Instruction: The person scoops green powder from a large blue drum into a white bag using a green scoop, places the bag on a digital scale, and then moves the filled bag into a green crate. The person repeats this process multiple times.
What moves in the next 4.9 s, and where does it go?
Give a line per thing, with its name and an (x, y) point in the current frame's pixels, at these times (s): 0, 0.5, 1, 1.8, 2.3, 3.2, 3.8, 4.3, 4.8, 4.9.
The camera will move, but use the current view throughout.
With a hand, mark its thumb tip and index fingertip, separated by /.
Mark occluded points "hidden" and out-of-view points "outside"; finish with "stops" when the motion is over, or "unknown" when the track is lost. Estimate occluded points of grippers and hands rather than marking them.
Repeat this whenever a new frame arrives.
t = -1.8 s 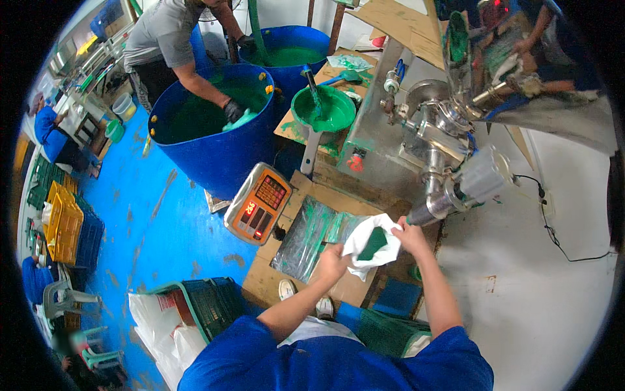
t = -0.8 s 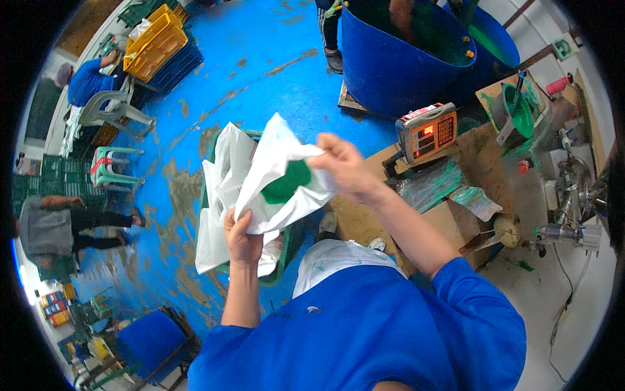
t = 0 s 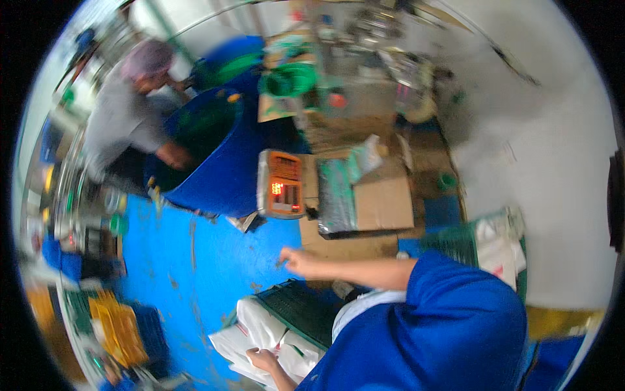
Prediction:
white bag: (260, 321) (260, 321) (260, 321) (260, 321) (260, 321) (260, 321) (260, 321) (265, 347) outside outside
white bag: hidden (497, 288) (450, 233) (375, 170) (377, 168) (382, 160) hidden hidden hidden hidden
green crate of white bags: (273, 330) (273, 330) (273, 330) (273, 330) (273, 330) (273, 330) (289, 349) (289, 367) outside outside
left hand: (259, 353)/(254, 351) (329, 220)/(327, 216) (423, 209)/(425, 216) (353, 144)/(345, 140) (395, 160)/(395, 150) (331, 333)/(340, 323) (336, 334)/(336, 324) (341, 369)/(340, 362) outside outside
right hand: (284, 264)/(280, 260) (500, 250)/(503, 265) (451, 211)/(441, 212) (401, 144)/(403, 153) (403, 137)/(402, 144) (404, 202)/(407, 205) (233, 295)/(237, 288) (239, 329)/(239, 324) outside outside

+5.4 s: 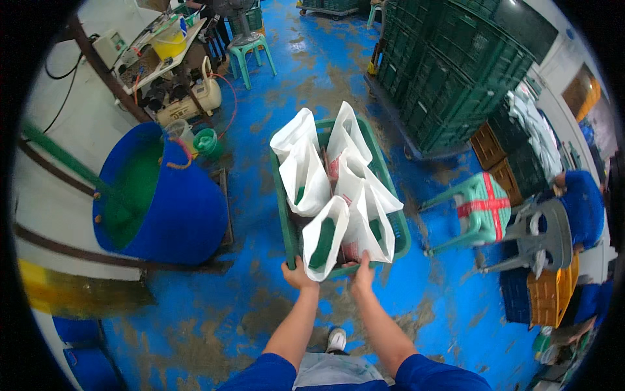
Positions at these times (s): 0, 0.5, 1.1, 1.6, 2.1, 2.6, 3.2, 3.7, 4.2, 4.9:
white bag: (324, 238) (321, 106) (309, 51) (328, 30) (356, 23) (399, 24) hidden hidden hidden hidden
green crate of white bags: (338, 195) (331, 71) (329, 34) (347, 23) (373, 20) (405, 23) (405, 23) hidden hidden hidden
green crate with cardboard dividers: hidden (393, 14) (393, 14) (393, 14) (393, 14) (390, 12) (375, 14) (333, 33) (315, 73) (295, 203)
left hand: (298, 256)/(293, 258) (299, 115)/(294, 119) (294, 55)/(290, 58) (319, 29)/(316, 31) (349, 19)/(346, 21) (383, 14)/(378, 18) (362, 19)/(357, 20) (336, 39)/(330, 42) (339, 60)/(352, 66) (331, 167)/(343, 169)
right hand: (364, 252)/(360, 256) (375, 119)/(386, 121) (347, 68)/(354, 74) (345, 46)/(349, 49) (368, 35)/(371, 37) (401, 31)/(409, 36) (400, 20)/(402, 21) (346, 25)/(342, 24) (294, 47)/(282, 52) (257, 166)/(235, 169)

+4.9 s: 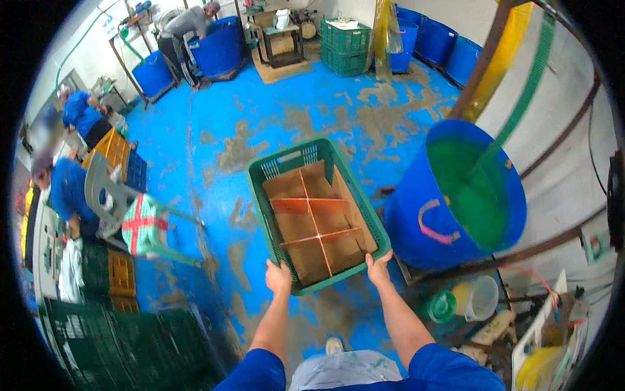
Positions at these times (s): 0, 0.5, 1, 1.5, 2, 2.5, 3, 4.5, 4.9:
white bag: (283, 19) (283, 19) (283, 19) (283, 19) (283, 19) (283, 19) (290, 12) (278, 53) (268, 57)
green crate with cardboard dividers: (316, 215) (288, 115) (272, 73) (261, 61) (261, 67) (257, 54) stops
left hand: (283, 261)/(271, 261) (261, 142)/(251, 145) (259, 86)/(250, 92) (264, 66)/(256, 70) (260, 59)/(250, 58) (280, 21)/(280, 23) (292, 10)/(290, 12) (280, 49)/(281, 49) (249, 50)/(247, 51)
right hand: (368, 255)/(393, 250) (325, 124)/(346, 121) (304, 65)/(318, 63) (291, 45)/(299, 43) (330, 38)/(330, 41) (304, 10)/(305, 12) (288, 5)/(289, 8) (262, 40)/(259, 41) (267, 21)/(267, 23)

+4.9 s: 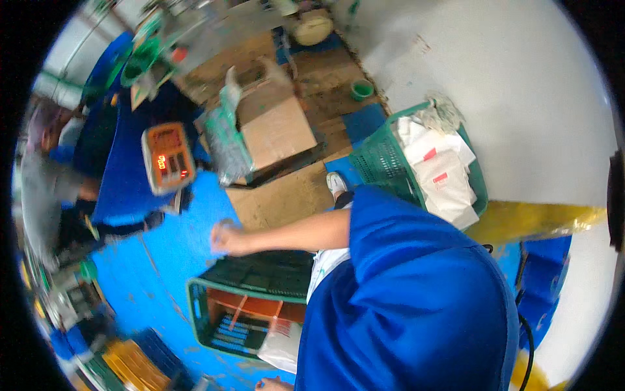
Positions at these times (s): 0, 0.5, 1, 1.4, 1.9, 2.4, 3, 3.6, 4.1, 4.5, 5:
white bag: (444, 184) (446, 174) (311, 100) (251, 68) (249, 67) (252, 65) (260, 85) stops
white bag: hidden hidden hidden hidden hidden hidden (452, 162) (471, 182) (451, 137) stops
left hand: (260, 375)/(260, 377) (240, 204)/(238, 201) (262, 121)/(274, 124) (221, 95)/(226, 107) (270, 114)/(268, 98) (257, 114)/(256, 113) (274, 144)/(264, 146) (275, 171)/(273, 174) (318, 129)/(305, 130) (344, 144)/(334, 118) (284, 117)/(302, 112)
right hand: (221, 249)/(220, 241) (427, 144)/(425, 154) (283, 112)/(284, 123) (272, 66)/(278, 75) (266, 65)/(272, 69) (269, 60)/(270, 71) (280, 73)/(285, 77) (452, 168)/(451, 175) (381, 102)/(374, 108) (322, 89)/(293, 120) (321, 148)/(309, 128)

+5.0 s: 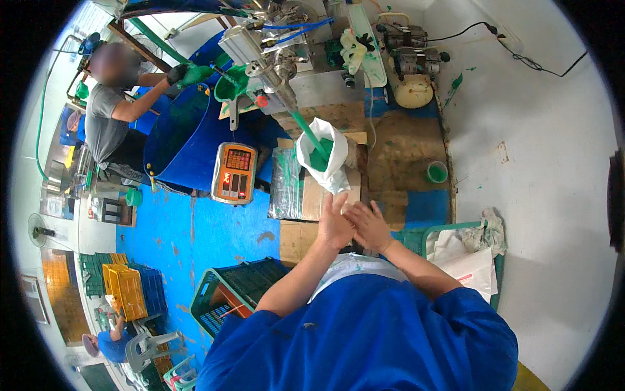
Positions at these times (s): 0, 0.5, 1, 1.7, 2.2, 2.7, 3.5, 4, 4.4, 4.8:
white bag: (325, 154) (325, 154) (325, 154) (325, 154) (324, 153) (329, 154) (208, 295) (230, 338) (219, 325) (219, 325)
left hand: (330, 199)/(350, 198) (371, 244)/(375, 222) (283, 264)/(282, 265) (228, 212)/(231, 215) (311, 185)/(314, 187) (321, 167)/(321, 167) (210, 324)/(212, 312) (239, 353)/(241, 358) (229, 357)/(221, 357) (223, 257)/(221, 255)
right hand: (350, 237)/(349, 215) (371, 210)/(339, 219) (294, 167)/(292, 172) (235, 123)/(255, 116) (351, 161)/(359, 156) (329, 132)/(331, 133) (192, 263)/(191, 258) (216, 328)/(211, 327) (210, 295)/(210, 289) (450, 235)/(458, 244)

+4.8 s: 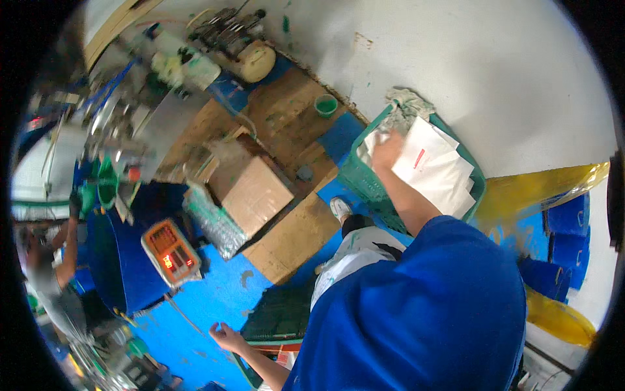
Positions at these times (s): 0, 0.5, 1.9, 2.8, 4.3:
white bag: (428, 161) (323, 178) (214, 171) (206, 171) (206, 171)
left hand: (224, 326)/(220, 326) (271, 200)/(280, 199) (238, 181)/(239, 172) (258, 262)/(257, 258) (134, 287)/(135, 288)
right hand: (375, 138)/(388, 138) (299, 175)/(301, 178) (222, 142)/(226, 146) (246, 128)/(244, 139) (203, 264)/(208, 257)

